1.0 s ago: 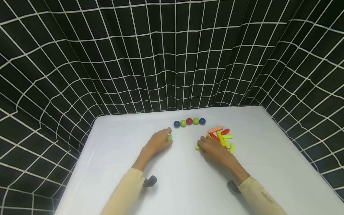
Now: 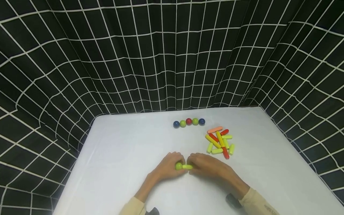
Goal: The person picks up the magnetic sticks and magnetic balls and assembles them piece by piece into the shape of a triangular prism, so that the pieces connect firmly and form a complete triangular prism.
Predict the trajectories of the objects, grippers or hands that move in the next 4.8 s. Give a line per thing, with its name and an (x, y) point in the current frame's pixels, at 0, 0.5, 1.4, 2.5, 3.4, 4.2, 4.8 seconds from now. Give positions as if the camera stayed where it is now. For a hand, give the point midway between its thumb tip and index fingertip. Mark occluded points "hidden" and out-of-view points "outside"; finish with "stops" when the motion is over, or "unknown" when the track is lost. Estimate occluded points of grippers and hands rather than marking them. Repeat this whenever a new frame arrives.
blue magnetic ball: (202, 122) (201, 122) (198, 164) stops
green magnetic ball: (195, 122) (195, 122) (195, 122) (195, 122) (195, 122) (197, 144) (196, 145)
short lime magnetic stick: (210, 148) (210, 148) (210, 148) (204, 149) (198, 155) stops
right hand: (192, 167) (204, 122) (198, 168) (204, 152) (198, 137) (196, 148) (195, 146)

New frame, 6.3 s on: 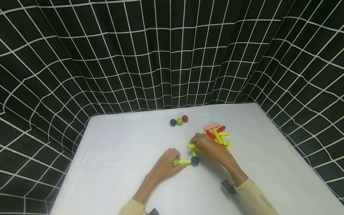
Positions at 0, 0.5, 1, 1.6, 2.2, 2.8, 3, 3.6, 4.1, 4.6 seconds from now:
green magnetic ball: (192, 142) (189, 144) (187, 145) (183, 146) (183, 145) (182, 146) (182, 144) stops
short lime magnetic stick: (193, 146) (186, 146) (181, 152) (178, 154) (178, 155) (179, 154) (180, 153) (179, 152) (180, 151) hidden
short lime magnetic stick: (229, 146) (229, 146) (229, 146) (229, 146) (229, 146) (229, 146) (229, 146) (230, 146) (234, 143) (179, 157)
long yellow magnetic stick: (220, 156) (220, 156) (220, 156) (220, 156) (220, 156) (220, 156) (211, 153) (216, 146) stops
right hand: (196, 149) (191, 142) (188, 147) (186, 146) (185, 146) (209, 144) (214, 152) (231, 138) (236, 144) (182, 158)

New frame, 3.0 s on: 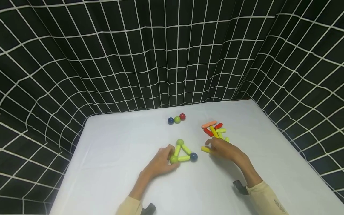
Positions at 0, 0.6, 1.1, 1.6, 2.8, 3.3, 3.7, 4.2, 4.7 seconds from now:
short lime magnetic stick: (227, 140) (227, 143) (230, 139) (176, 154) stops
short lime magnetic stick: (221, 137) (221, 137) (221, 137) (221, 137) (221, 137) (225, 135) (228, 136) (198, 149) (195, 151)
long yellow magnetic stick: (207, 150) (211, 142) stops
right hand: (211, 149) (228, 135) (233, 141) (180, 155) (181, 153) (225, 137) (228, 137) (201, 151) (196, 153)

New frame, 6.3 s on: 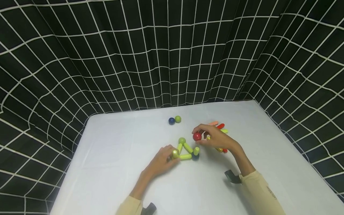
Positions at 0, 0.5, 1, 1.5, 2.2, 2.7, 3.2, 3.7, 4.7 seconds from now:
red magnetic ball: (197, 137) (199, 148) (198, 148) (198, 147) (198, 148) (198, 148) (198, 147) (198, 147) hidden
blue magnetic ball: (171, 121) (171, 121) (171, 121) (169, 124) (173, 150) (174, 151) (174, 149) stops
red magnetic stick: (225, 150) (225, 150) (225, 150) (225, 150) (225, 150) (225, 150) (224, 148) (232, 147) (188, 145)
left hand: (182, 159) (182, 159) (176, 143) (176, 124) (180, 151) (182, 158) stops
right hand: (198, 140) (199, 152) (198, 157) (198, 157) (198, 156) (211, 136) (227, 148) (228, 144) (188, 149)

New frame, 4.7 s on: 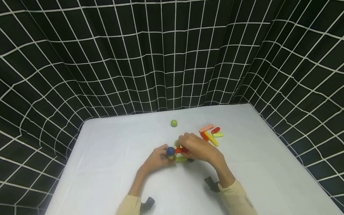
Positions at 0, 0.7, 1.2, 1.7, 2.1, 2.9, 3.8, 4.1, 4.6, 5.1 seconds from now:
green magnetic ball: (171, 159) hidden hidden hidden hidden hidden hidden hidden hidden (186, 148)
blue magnetic ball: (190, 160) (190, 157) (189, 155) (189, 156) (189, 155) hidden (186, 152) (185, 151) hidden hidden
green magnetic ball: (177, 143) (179, 141) (178, 140) (178, 140) (178, 140) (176, 137) (176, 137) (177, 135) (179, 150) (182, 167)
red magnetic ball: hidden (192, 148) (191, 146) (190, 146) (191, 145) (189, 142) (188, 141) (187, 140) (170, 145) (167, 141)
blue magnetic ball: (170, 151) (169, 147) (169, 146) (168, 145) (168, 146) (168, 144) (167, 143) (165, 140) (181, 129) (187, 137)
short lime magnetic stick: (181, 159) (180, 157) (179, 155) (179, 155) (179, 155) hidden (177, 152) (175, 150) (177, 150) (178, 150)
short lime magnetic stick: hidden (186, 152) (185, 150) (185, 150) (185, 150) hidden hidden hidden (178, 152) (175, 159)
short lime magnetic stick: hidden hidden hidden hidden hidden hidden hidden hidden (183, 145) (184, 156)
short lime magnetic stick: (171, 157) (170, 153) (170, 152) (169, 151) (169, 152) (168, 150) (168, 149) (166, 146) (180, 137) (187, 143)
short lime magnetic stick: hidden (191, 154) (190, 152) (189, 152) (189, 152) hidden hidden (185, 147) (170, 151) (168, 148)
red magnetic stick: (182, 150) (181, 148) (180, 146) (180, 146) (180, 146) (178, 143) (178, 142) (176, 140) stops
long yellow magnetic stick: (207, 148) (207, 148) (207, 148) (207, 148) (205, 152) (176, 152) (176, 149) (175, 146) (176, 145) (178, 145)
left hand: (179, 161) (177, 157) (177, 155) (176, 154) (176, 154) (175, 151) (174, 151) (172, 146) (177, 150) (175, 149)
right hand: (183, 153) (212, 143) (219, 144) (217, 149) (214, 156) (183, 160) (188, 158) (195, 151) (186, 162) (191, 150)

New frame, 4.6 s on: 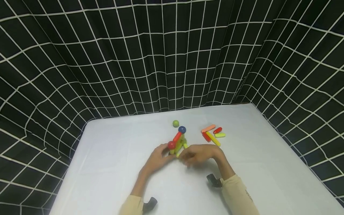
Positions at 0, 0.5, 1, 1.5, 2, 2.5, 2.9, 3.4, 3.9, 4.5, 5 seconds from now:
green magnetic ball: (181, 151) (184, 167) stops
blue magnetic ball: (182, 130) (189, 137) stops
short lime magnetic stick: (180, 152) (177, 159) stops
short lime magnetic stick: (185, 145) (186, 157) (186, 156) (186, 157) (186, 156) (186, 156) hidden hidden hidden (186, 158) (186, 156)
short lime magnetic stick: (182, 137) (189, 144) stops
short lime magnetic stick: (220, 135) (220, 135) (220, 135) (219, 135) (221, 139) (211, 146) (186, 161) (183, 162) stops
right hand: (188, 163) (193, 150) (193, 149) (220, 133) (226, 142) (214, 149) (190, 162) (186, 165) (186, 165) (191, 162) (200, 156)

